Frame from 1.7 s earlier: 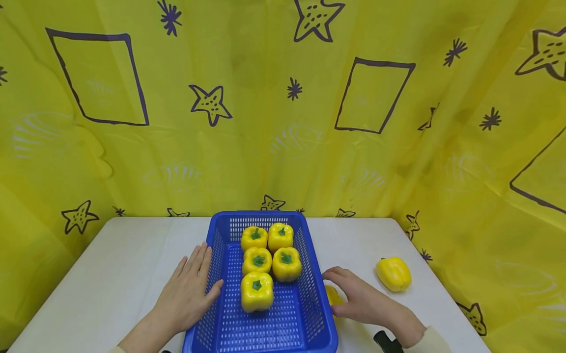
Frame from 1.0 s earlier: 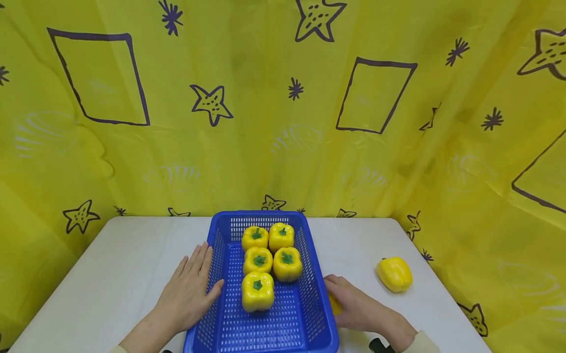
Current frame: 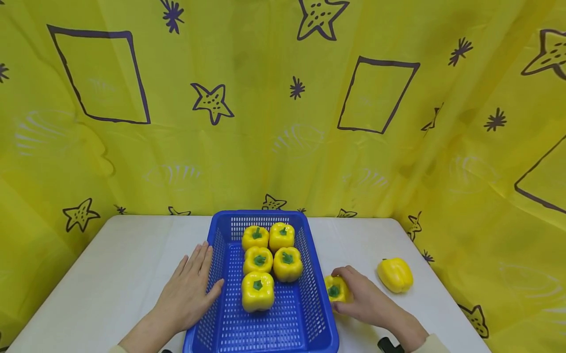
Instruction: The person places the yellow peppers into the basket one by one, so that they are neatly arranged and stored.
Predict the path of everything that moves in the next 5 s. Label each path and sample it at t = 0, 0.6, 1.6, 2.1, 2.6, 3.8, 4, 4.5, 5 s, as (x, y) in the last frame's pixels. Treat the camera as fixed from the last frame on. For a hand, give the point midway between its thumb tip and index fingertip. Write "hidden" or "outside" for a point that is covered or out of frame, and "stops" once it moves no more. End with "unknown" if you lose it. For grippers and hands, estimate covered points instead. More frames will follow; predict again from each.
yellow bell pepper: (336, 291) (339, 290) (342, 292) (343, 294) (345, 288) (345, 270) (343, 267) (339, 263) (330, 261)
right hand: (333, 292) (340, 287) (339, 290) (340, 292) (343, 288) (345, 271) (344, 268) (340, 265) (331, 264)

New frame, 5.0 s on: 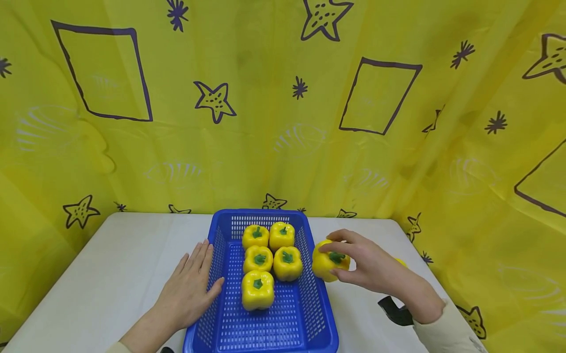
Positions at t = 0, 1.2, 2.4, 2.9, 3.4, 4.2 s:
yellow bell pepper: (331, 261) (304, 273) (295, 288) (293, 291) stops
right hand: (331, 263) (303, 277) (293, 295) (290, 299) (288, 302) (299, 288)

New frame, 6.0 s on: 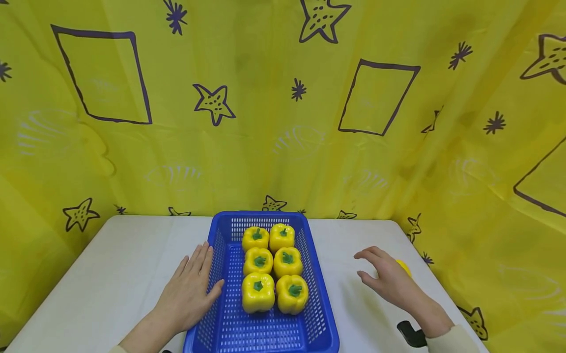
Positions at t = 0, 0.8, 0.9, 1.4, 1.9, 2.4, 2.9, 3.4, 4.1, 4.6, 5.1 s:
yellow bell pepper: (403, 267) (403, 267) (403, 267) (388, 273) (387, 271) (389, 278) (388, 281) (388, 281) (381, 278) stops
right hand: (361, 267) (379, 266) (380, 266) (385, 266) (389, 270) (392, 278) (394, 278) (389, 274) (378, 272) stops

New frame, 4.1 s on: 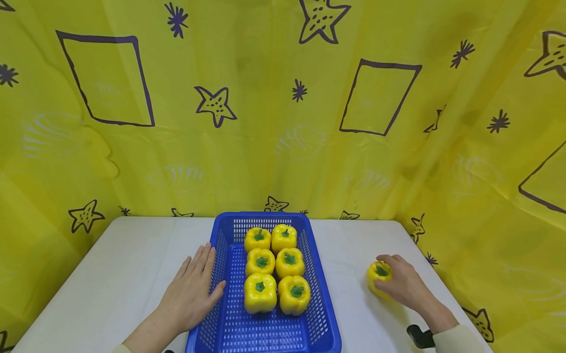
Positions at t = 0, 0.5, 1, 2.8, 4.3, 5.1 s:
yellow bell pepper: (380, 278) (378, 280) (380, 281) (377, 282) (367, 274) (359, 270)
right hand: (381, 273) (378, 274) (381, 276) (378, 281) (366, 276) (358, 275)

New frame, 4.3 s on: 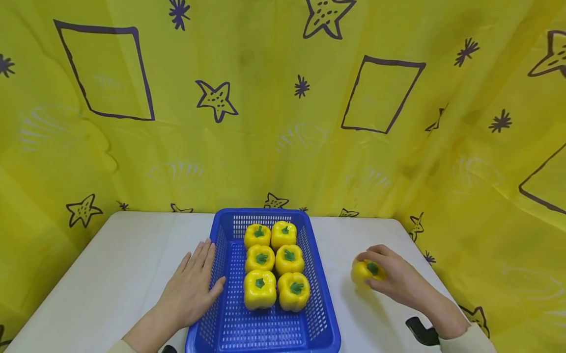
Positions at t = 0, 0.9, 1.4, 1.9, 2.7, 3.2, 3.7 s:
yellow bell pepper: (367, 272) (359, 268) (353, 266) (341, 268) (323, 277) (311, 283) (298, 295)
right hand: (366, 274) (358, 272) (351, 271) (339, 274) (320, 287) (309, 295) (295, 306)

